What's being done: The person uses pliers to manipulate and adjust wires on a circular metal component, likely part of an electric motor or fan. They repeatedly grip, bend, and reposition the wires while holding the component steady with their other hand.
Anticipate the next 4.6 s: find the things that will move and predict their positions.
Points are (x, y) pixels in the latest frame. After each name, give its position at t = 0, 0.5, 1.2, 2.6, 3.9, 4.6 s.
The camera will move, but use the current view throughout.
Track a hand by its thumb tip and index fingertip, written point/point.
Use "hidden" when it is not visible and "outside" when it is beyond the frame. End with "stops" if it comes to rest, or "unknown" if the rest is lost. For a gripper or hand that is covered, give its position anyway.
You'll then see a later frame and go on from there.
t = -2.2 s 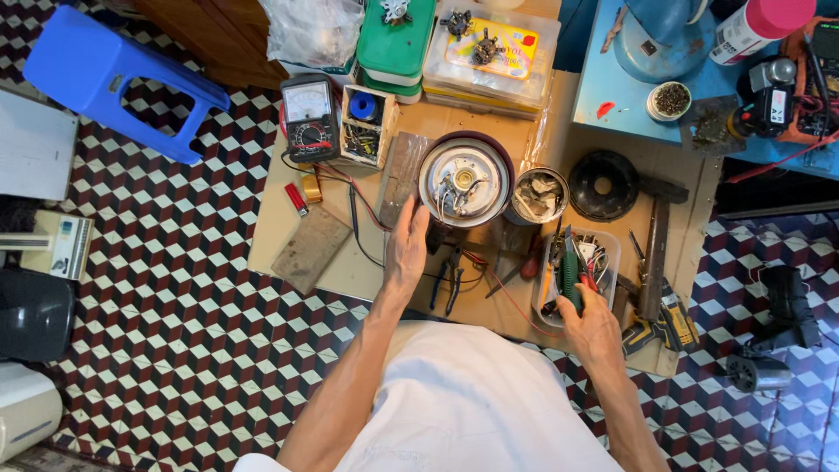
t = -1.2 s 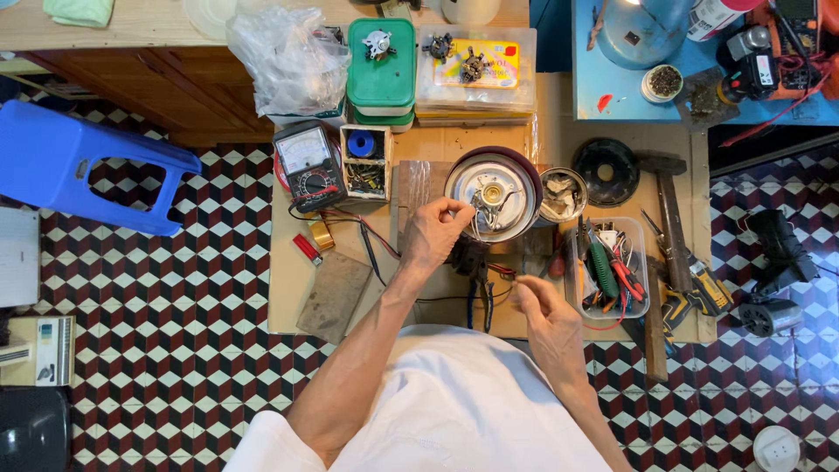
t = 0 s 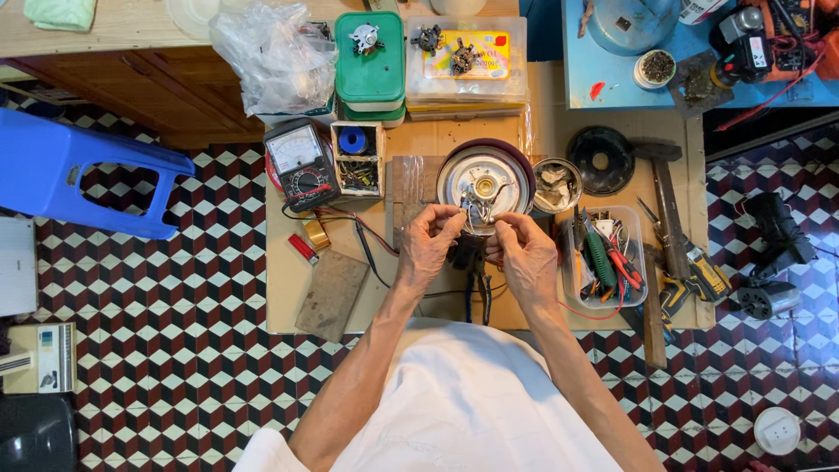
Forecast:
thin white wires: (480, 220) (480, 219) (488, 215) (507, 215) stops
left hand: (462, 218)/(461, 215) (463, 217)/(463, 213) (486, 228)/(484, 215) (502, 220)/(498, 216) stops
right hand: (501, 224)/(495, 221) (501, 222)/(494, 219) (502, 206)/(497, 207) (522, 213)/(511, 211) stops

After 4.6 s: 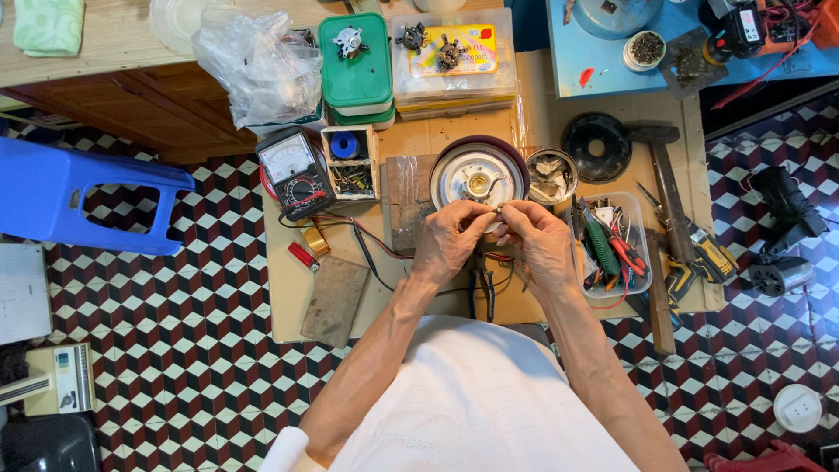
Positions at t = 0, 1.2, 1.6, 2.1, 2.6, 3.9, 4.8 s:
thin white wires: (497, 211) (493, 205) (494, 210) (490, 202) (477, 204) (482, 209) (479, 214)
left hand: (489, 218)/(488, 211) (489, 213)/(486, 208) (486, 217)/(486, 208) (487, 213)/(487, 201) (473, 210)/(469, 202) (479, 217)/(469, 209) (472, 216)/(465, 208)
right hand: (511, 209)/(502, 207) (507, 202)/(500, 205) (506, 202)/(501, 208) (496, 201)/(492, 201) (579, 289)/(579, 278) (599, 240)/(602, 241) (604, 239)/(605, 242)

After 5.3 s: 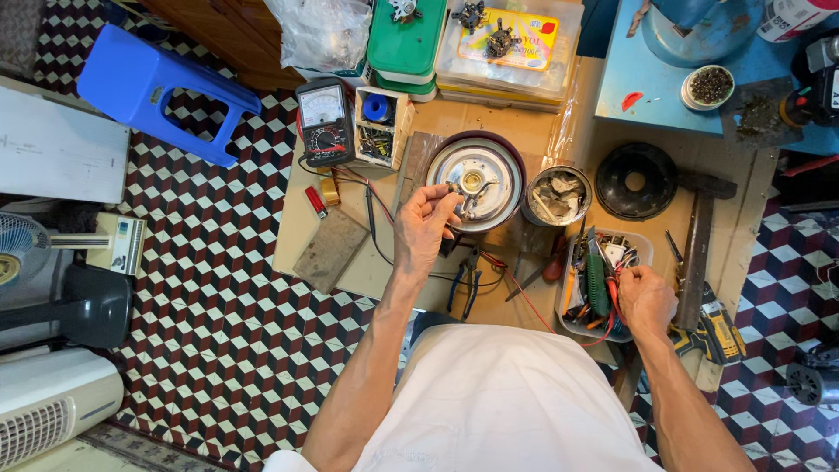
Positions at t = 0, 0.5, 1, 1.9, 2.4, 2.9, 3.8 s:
thin white wires: (468, 201) (467, 202) (469, 204) (467, 221) stops
left hand: (452, 197)/(451, 190) (450, 198)/(446, 193) (444, 199)/(444, 195) (436, 198)/(438, 197) (461, 213)/(442, 190) stops
right hand: (624, 270)/(628, 274) (634, 264)/(636, 269) (503, 212)/(504, 194) (487, 236)/(489, 228) stops

